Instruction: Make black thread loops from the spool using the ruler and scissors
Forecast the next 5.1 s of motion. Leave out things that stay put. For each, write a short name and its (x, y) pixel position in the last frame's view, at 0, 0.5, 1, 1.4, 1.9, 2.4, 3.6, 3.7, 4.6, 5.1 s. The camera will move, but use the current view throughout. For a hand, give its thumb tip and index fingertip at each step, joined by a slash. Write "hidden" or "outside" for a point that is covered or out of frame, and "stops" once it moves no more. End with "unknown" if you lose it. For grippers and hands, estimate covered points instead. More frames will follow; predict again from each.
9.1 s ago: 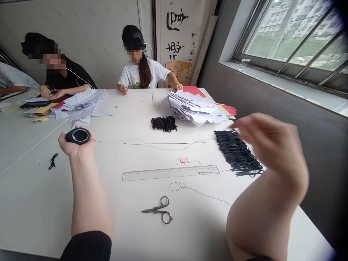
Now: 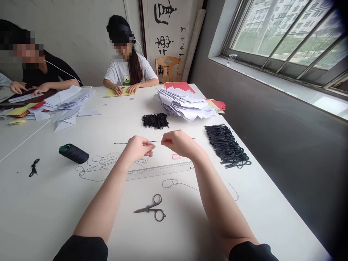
short black thread piece: (181, 184) (169, 184) (184, 181) (184, 175) (173, 177) (174, 173) (172, 177) stops
left hand: (157, 147)/(154, 151) (151, 151)/(154, 140) (161, 146)/(160, 145) (169, 142)/(169, 145) (168, 150)/(167, 153) (161, 147)/(159, 150) (168, 146)/(163, 130) (168, 144)/(166, 132) (167, 140)/(167, 148) (168, 143)/(167, 151)
right hand: (165, 144)/(164, 148) (170, 179)/(170, 182) (170, 156)/(165, 160) (169, 149)/(168, 150) (178, 137)/(178, 140) (186, 132)/(186, 136) (165, 146)/(165, 148) (167, 145)/(166, 148) (175, 137)/(169, 137) (173, 143)/(172, 145)

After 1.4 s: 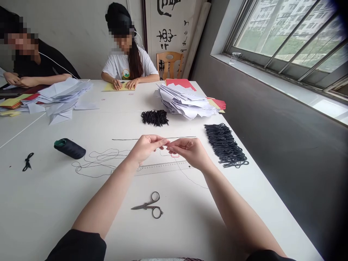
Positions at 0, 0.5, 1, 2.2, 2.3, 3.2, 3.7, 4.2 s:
short black thread piece: (184, 174) (173, 176) stops
left hand: (169, 139)/(169, 143) (168, 148)/(166, 151) (161, 145)/(158, 148) (168, 144)/(163, 127) (169, 142)/(166, 129) (168, 137)/(167, 146) (168, 141)/(167, 149) (168, 136)/(168, 145)
right hand: (169, 147)/(168, 148) (179, 135)/(178, 138) (188, 130)/(187, 134) (165, 144)/(165, 146) (167, 143)/(166, 146) (176, 135)/(169, 135) (174, 140)/(172, 143) (173, 137)/(169, 136)

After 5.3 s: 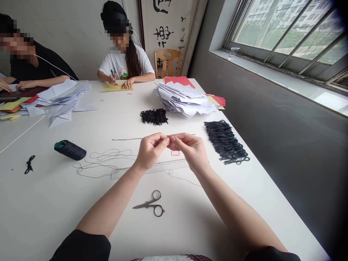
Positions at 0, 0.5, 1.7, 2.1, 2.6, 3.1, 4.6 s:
right hand: (170, 137)/(168, 140) (177, 132)/(175, 136) (171, 137)/(168, 136) (171, 137)/(168, 136) (171, 137)/(167, 135) (171, 137)/(167, 136) (188, 125)/(191, 132)

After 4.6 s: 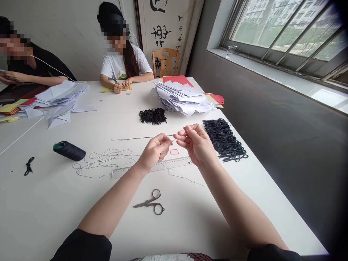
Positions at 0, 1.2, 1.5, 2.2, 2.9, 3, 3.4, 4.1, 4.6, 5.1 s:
short black thread piece: (173, 172) (170, 164) (170, 164) (179, 154) (181, 155) (181, 155) (184, 150) (187, 147) (184, 153) (184, 153)
left hand: (174, 139)/(167, 145) (173, 153)/(171, 157) (174, 150)/(171, 154) (174, 150)/(171, 153) (179, 148)/(179, 147) (178, 148)/(178, 150) (167, 158)/(166, 160) (163, 158)/(161, 159) (159, 157)/(157, 158) (158, 157)/(155, 157)
right hand: (185, 124)/(188, 131) (191, 144)/(191, 144) (171, 142)/(165, 147) (175, 140)/(178, 144) (180, 143)/(179, 148) (180, 143)/(179, 147) (193, 131)/(194, 134) (200, 126)/(201, 130) (190, 142)/(190, 141) (162, 207)/(155, 200)

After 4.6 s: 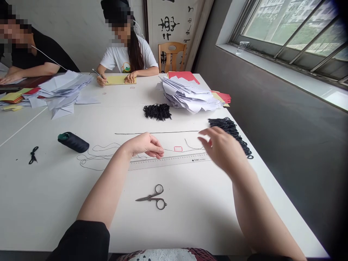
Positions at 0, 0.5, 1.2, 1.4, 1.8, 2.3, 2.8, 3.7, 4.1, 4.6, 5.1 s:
small metal scissors: (153, 197) (151, 199) (159, 173) (165, 167) (164, 167) (164, 166) (164, 166) (163, 184) stops
left hand: (166, 153)/(163, 154) (165, 153)/(161, 153) (164, 148)/(161, 150) (164, 149)/(161, 151) (164, 149)/(162, 151) (164, 149)/(162, 151) (164, 149)/(162, 151) (172, 146)/(170, 148) stops
right hand: (198, 139)/(198, 138) (166, 202)/(159, 195) (158, 183)/(166, 181) (162, 174)/(174, 176) (160, 173)/(173, 176) (160, 173)/(172, 176) (161, 172)/(171, 176) (169, 148)/(169, 154) stops

